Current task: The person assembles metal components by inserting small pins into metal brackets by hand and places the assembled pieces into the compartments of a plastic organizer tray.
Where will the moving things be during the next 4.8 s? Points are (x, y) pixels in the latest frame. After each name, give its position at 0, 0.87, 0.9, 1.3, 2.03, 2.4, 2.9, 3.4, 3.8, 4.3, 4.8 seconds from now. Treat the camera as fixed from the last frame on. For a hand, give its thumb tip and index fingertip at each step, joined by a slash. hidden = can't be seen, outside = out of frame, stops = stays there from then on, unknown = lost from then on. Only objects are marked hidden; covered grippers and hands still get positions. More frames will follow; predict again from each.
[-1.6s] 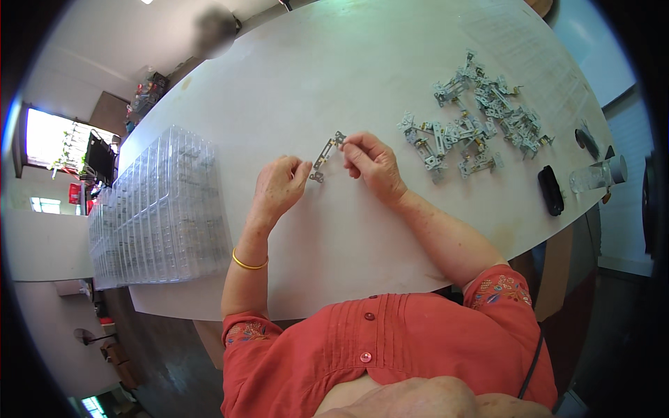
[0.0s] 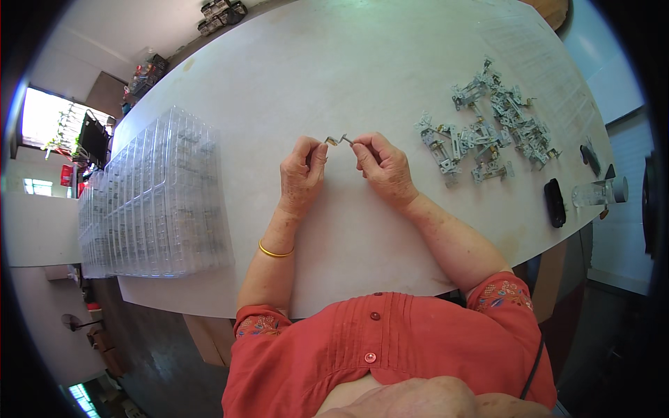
metal bracket: (328, 144) (347, 156) (349, 157) (329, 142) (338, 151) (339, 155) (345, 156) (339, 155) (344, 141) (334, 154) (331, 154)
thin metal pin: (349, 141) (354, 139) (358, 137) (354, 136) (348, 140) (351, 141) (371, 131) (362, 136) (355, 141) (346, 147) (347, 149)
left hand: (324, 145)/(319, 153) (338, 156)/(334, 159) (341, 157)/(338, 160) (323, 142)/(323, 148) (333, 154)/(331, 156) (335, 155)/(333, 159) (341, 156)/(336, 165) (330, 150)/(338, 147) (333, 150)/(337, 126) (332, 150)/(335, 141) (333, 153)/(332, 145)
right hand: (356, 148)/(356, 146) (358, 146)/(359, 143) (360, 144)/(362, 141) (361, 143)/(359, 141) (363, 146)/(355, 142) (364, 144)/(354, 148) (372, 138)/(368, 138) (365, 144)/(362, 144) (374, 132)/(368, 134) (354, 155)/(354, 152) (354, 155)/(356, 150)

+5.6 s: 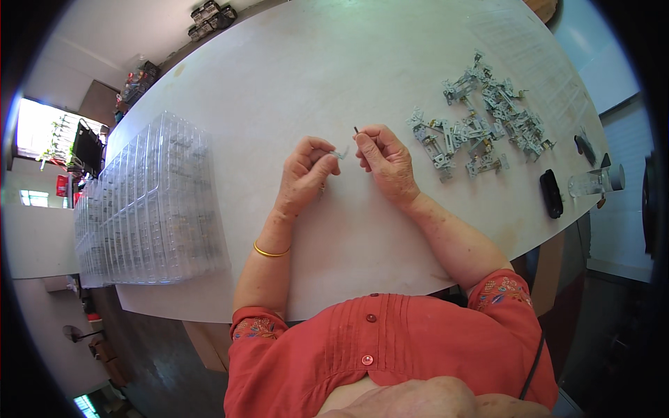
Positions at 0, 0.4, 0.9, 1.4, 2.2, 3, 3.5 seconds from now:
metal bracket: (332, 158) (324, 157) (339, 159) (347, 165) (349, 152) (341, 148) (324, 143)
thin metal pin: (356, 131) (341, 142) (336, 143) (341, 144) hidden (343, 148) (343, 145)
left hand: (334, 157)/(333, 151) (322, 149)/(322, 143) (335, 162)/(327, 145) (345, 170)/(334, 153) (343, 167)/(344, 139) (337, 164)/(334, 126) (319, 153)/(315, 148)
right hand: (357, 142)/(357, 140) (348, 150)/(349, 149) (354, 152)/(345, 149) (350, 152)/(346, 145) (362, 135)/(357, 136) (351, 157)/(351, 154) (352, 152)/(356, 152)

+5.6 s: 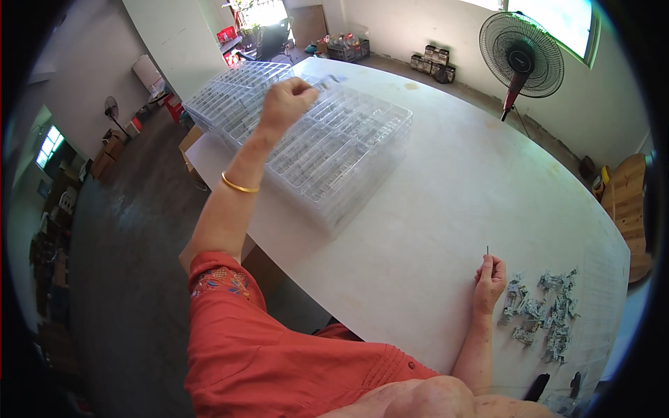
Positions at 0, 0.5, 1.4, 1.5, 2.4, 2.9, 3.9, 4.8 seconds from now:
metal bracket: (323, 85) (304, 89) hidden hidden hidden hidden hidden hidden
metal bracket: (512, 300) (512, 300) (512, 300) (512, 300) (512, 300) (507, 295) (502, 256) (458, 253)
thin metal pin: (487, 250) (487, 252) (483, 258) (479, 252) (408, 309) (408, 308) (410, 308) hidden
left hand: (316, 93)/(313, 96) (302, 93)/(289, 92) (314, 99)/(301, 98) (313, 95)/(301, 97) (505, 286)/(509, 284) (494, 305)/(497, 295) (493, 254)/(489, 249) (454, 237)/(450, 235)
right hand: (488, 257)/(484, 260) (488, 259)/(484, 263) (484, 265)/(480, 267) (483, 262)/(479, 264) (415, 315)/(418, 313) (415, 314)/(418, 314) (413, 314)/(419, 315) (467, 272)/(465, 269)

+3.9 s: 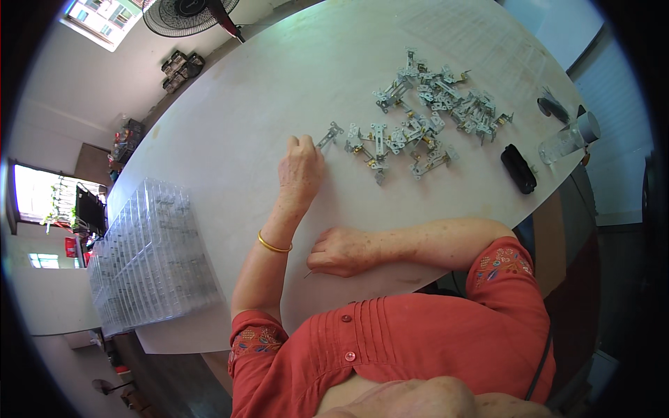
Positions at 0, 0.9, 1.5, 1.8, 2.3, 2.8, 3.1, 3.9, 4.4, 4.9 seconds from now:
metal bracket: (325, 140) (286, 196) (284, 190) (285, 196) (278, 185) (278, 184) (281, 188) (272, 184) (274, 183) (282, 187)
thin metal pin: (308, 274) hidden hidden hidden (295, 170) (293, 173) stops
left hand: (317, 149)/(309, 152) (273, 188)/(269, 190) (260, 184)/(271, 184) (281, 193)/(294, 191) (275, 189)/(282, 183) (278, 191)/(279, 183) (284, 193)/(282, 184) (269, 189)/(276, 185) (272, 191)/(276, 185) (281, 195)/(282, 188)
right hand: (317, 273)/(323, 267) (310, 196)/(308, 194) (302, 179)/(301, 178) (301, 187)/(300, 184) (303, 175)/(304, 177) (302, 179)/(302, 173) (303, 180)/(299, 175) stops

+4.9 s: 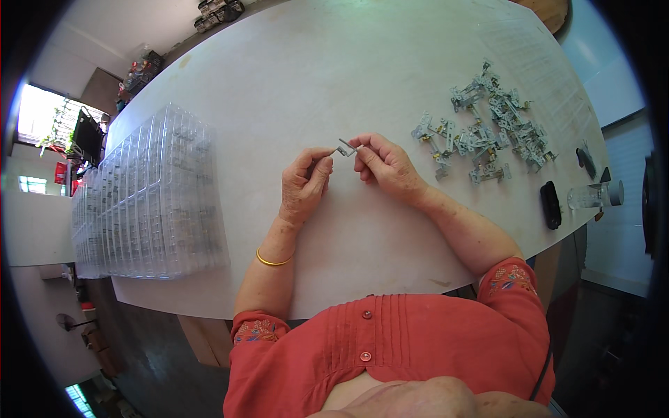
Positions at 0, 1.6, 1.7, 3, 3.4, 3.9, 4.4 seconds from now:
metal bracket: (334, 153) (323, 153) (323, 154) (336, 157) (349, 164) (327, 151) (327, 155)
left hand: (329, 161)/(332, 154) (315, 151)/(328, 142) (314, 151)/(329, 146) (332, 160)/(331, 155) (343, 166)/(341, 163) (319, 150)/(331, 156) (321, 154)/(327, 154)
right hand: (361, 151)/(350, 149) (362, 143)/(357, 143) (361, 145)/(356, 145) (352, 162)/(349, 155) (359, 152)/(361, 146) (353, 159)/(352, 159) (353, 158)/(353, 160)

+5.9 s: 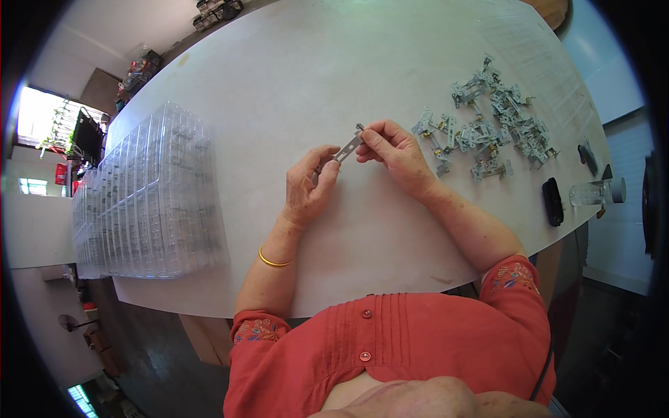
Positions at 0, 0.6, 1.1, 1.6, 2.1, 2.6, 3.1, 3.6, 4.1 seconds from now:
metal bracket: (347, 149) (339, 134) (349, 144) (338, 139) (354, 150) (359, 151) (319, 129) (105, 203) (121, 215)
thin metal pin: hidden (348, 141) (350, 143) (350, 142) (364, 121) (374, 121) (385, 111) (378, 113) (375, 119)
left hand: (335, 164)/(335, 152) (330, 154)/(332, 138) (338, 159)/(337, 137) (329, 157)/(326, 137) (338, 160)/(345, 150) (357, 160)/(352, 152) (315, 147)/(309, 138) (112, 220)/(110, 215) (120, 224)/(122, 225)
right hand: (367, 133)/(362, 136) (359, 150)/(359, 146) (360, 156)/(358, 150) (360, 151)/(360, 150) (371, 129)/(365, 129) (380, 130)/(374, 128) (390, 121)/(383, 119) (384, 123)/(378, 122) (381, 127)/(377, 125)

